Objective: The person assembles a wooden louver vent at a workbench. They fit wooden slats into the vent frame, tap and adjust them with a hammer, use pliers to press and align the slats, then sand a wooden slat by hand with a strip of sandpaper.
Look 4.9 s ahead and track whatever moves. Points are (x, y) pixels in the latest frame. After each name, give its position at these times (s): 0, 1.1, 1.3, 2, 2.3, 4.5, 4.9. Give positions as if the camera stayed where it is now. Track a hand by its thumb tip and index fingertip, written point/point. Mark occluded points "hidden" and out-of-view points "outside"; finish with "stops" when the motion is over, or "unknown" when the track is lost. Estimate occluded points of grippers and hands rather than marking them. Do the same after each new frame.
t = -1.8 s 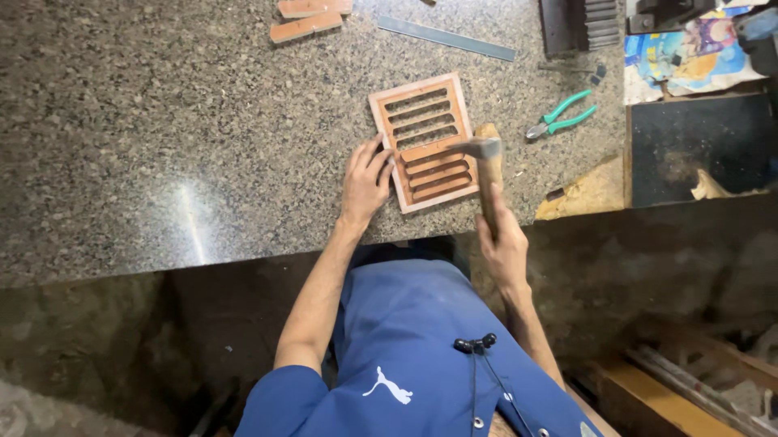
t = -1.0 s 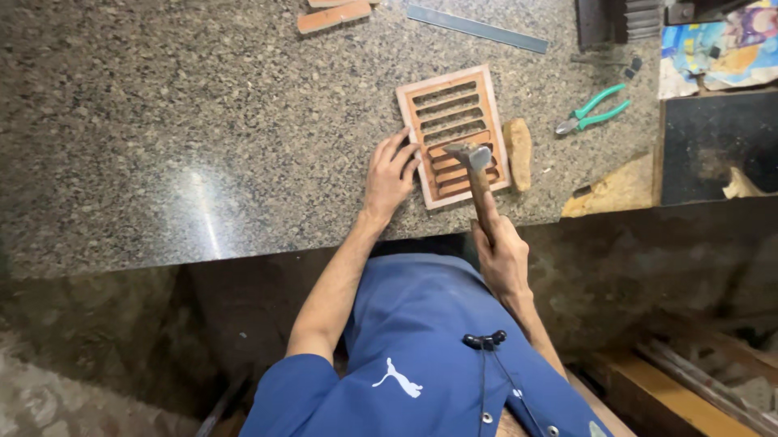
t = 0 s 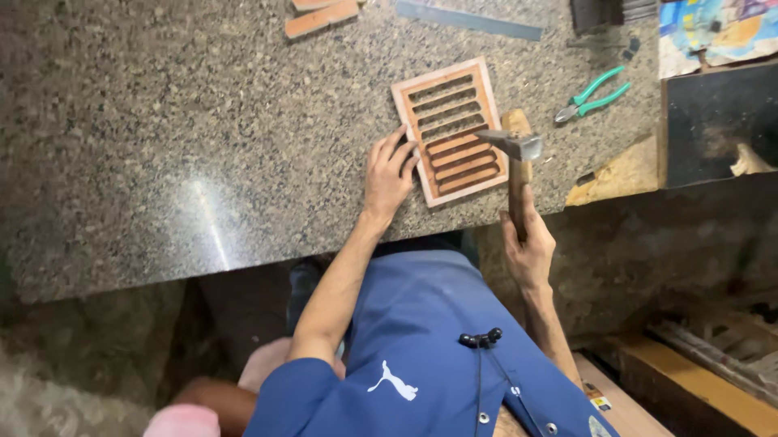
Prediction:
wooden louver vent frame: (451, 131) (439, 124) stops
wooden-handled hammer: (519, 182) (521, 196) (505, 209) (500, 141) (474, 116) (597, 162) (597, 162)
green-handled pliers: (590, 98) (590, 98) (590, 98) (590, 98) (590, 98) (580, 91) (572, 109)
left hand: (417, 156)/(415, 141) (437, 174)/(409, 151) (442, 175)/(421, 161) (437, 176)/(422, 162) (438, 172)/(421, 159) (431, 159)/(428, 144) (435, 154)/(431, 139)
right hand: (503, 214)/(528, 184) (507, 232)/(531, 203) (497, 245)/(517, 215) (487, 184)/(512, 150) (468, 153)/(485, 115) (574, 92)/(599, 66) (581, 115)/(584, 100)

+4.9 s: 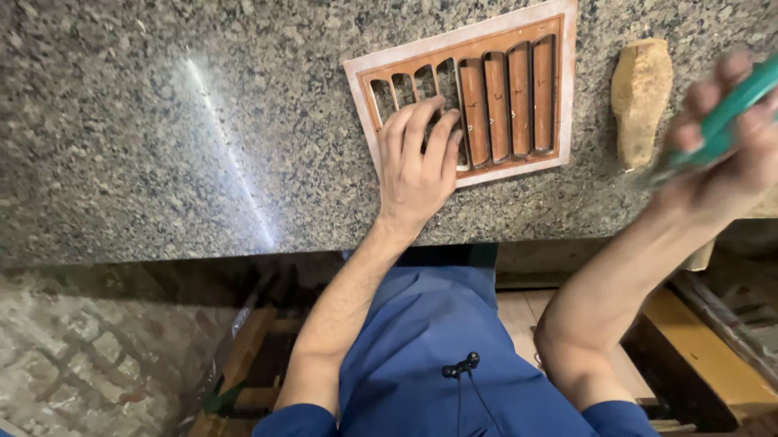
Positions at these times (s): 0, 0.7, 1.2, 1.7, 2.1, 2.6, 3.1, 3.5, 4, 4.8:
green-handled pliers: (717, 125) (553, 170) (540, 198) (551, 181) (534, 180) (536, 186) (539, 174) (572, 187) (550, 185) (536, 200)
right hand: (725, 113)/(745, 83) (613, 182)/(656, 141) (550, 209)/(605, 175) (625, 207)/(662, 150) (594, 205)/(598, 169) (623, 225)/(583, 181) (630, 191)/(573, 173) (670, 199)/(671, 129) (638, 202)/(644, 124) (606, 232)/(577, 188)

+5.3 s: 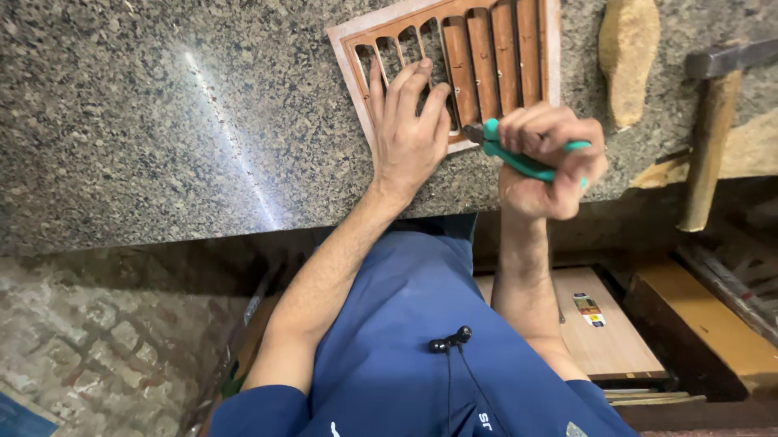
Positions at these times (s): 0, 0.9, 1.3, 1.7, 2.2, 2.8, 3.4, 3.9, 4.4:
wooden louver vent frame: (450, 68) (450, 68) (446, 69) (449, 54) (447, 60) (491, 106) (483, 103) stops
green-handled pliers: (523, 148) (566, 177) (566, 176) (579, 183) (611, 189) (653, 162) (593, 58) (597, 56) (565, 77)
left hand: (439, 107)/(440, 88) (454, 134)/(452, 115) (459, 128)/(458, 116) (429, 80)/(460, 57) (455, 73)/(441, 40) (446, 126)/(445, 105) (456, 81)/(450, 53) stops
right hand: (579, 158)/(550, 144) (663, 181)/(638, 125) (653, 177)/(621, 125) (644, 181)/(618, 130) (579, 163)/(633, 140) (739, 172)/(777, 133) (700, 57)/outside (687, 34)/outside (635, 88)/(697, 32)

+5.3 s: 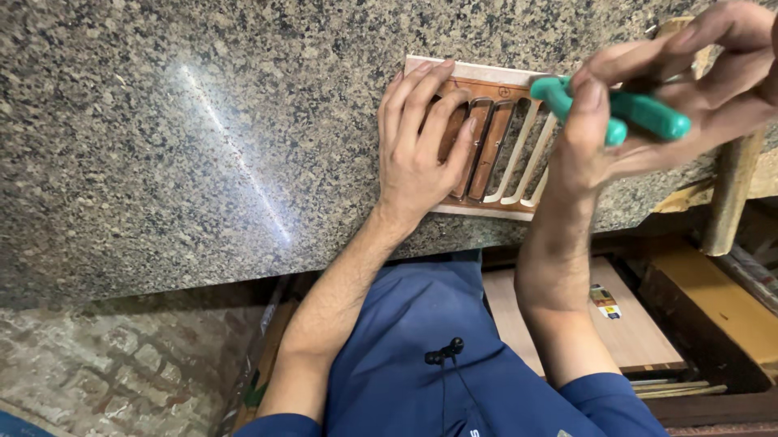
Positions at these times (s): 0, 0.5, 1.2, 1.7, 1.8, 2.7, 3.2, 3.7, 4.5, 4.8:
green-handled pliers: (598, 107) (587, 102) (586, 112) (586, 104) (600, 100) (601, 109) (580, 124) (591, 109) (592, 101) (592, 90)
right hand: (700, 82)/(764, 0) (690, 104)/(754, 28) (741, 129)/(647, 93) (720, 105)/(664, 62) (752, 102)/(734, 41) (744, 124)/(762, 29) (706, 150)/(654, 99) (726, 132)/(680, 61) (729, 107)/(694, 27) (734, 87)/(674, 30)

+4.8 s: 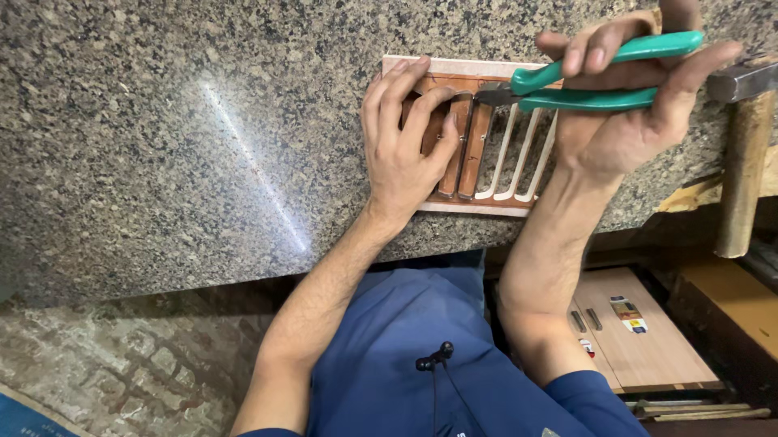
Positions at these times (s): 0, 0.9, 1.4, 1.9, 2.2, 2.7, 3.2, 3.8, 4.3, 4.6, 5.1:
green-handled pliers: (577, 81) (580, 71) (580, 70) (576, 68) (658, 47) (632, 48) (584, 77) (622, 82) (605, 103) (571, 110) (544, 139)
left hand: (449, 117)/(445, 96) (449, 118)/(446, 94) (448, 118)/(445, 95) (449, 115)/(440, 86) (448, 116)/(442, 93) (449, 116)/(444, 93) (453, 120)/(448, 96) (452, 123)/(454, 92) (451, 121)/(457, 80) stops
right hand: (725, 71)/(656, 14) (709, 50)/(646, 8) (710, 38)/(630, 37) (739, 32)/(657, 5) outside (746, 25)/outside (720, 52)/outside (657, 68)/outside (721, 123)/(677, 36) (662, 145)/(696, 66) (632, 211)/(572, 149)

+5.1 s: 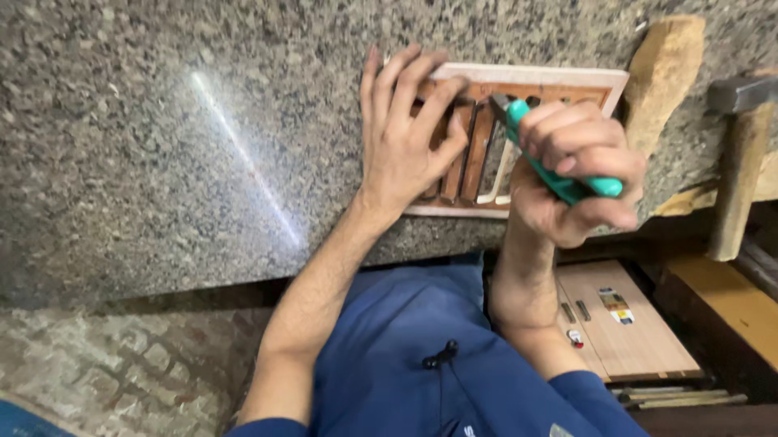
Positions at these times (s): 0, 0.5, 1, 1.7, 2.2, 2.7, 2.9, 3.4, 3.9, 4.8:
green-handled pliers: (547, 152) (576, 122) (599, 123) (608, 117) (610, 120) (640, 94) (606, 101) (591, 109) stops
left hand: (453, 117)/(457, 82) (452, 117)/(455, 81) (456, 120)/(480, 94) (457, 117)/(475, 79) (456, 118)/(471, 80) (458, 118)/(471, 83) (458, 117)/(470, 83) (458, 117)/(471, 82) (457, 118)/(470, 84) (456, 119)/(478, 94)
right hand: (633, 227)/(574, 162) (715, 162)/(733, 54) (758, 152)/(777, 46) (657, 124)/(679, 64) (641, 103)/(707, 71) (772, 74)/outside (752, 87)/outside (722, 130)/(773, 61) (715, 131)/(775, 64) (714, 130)/outside

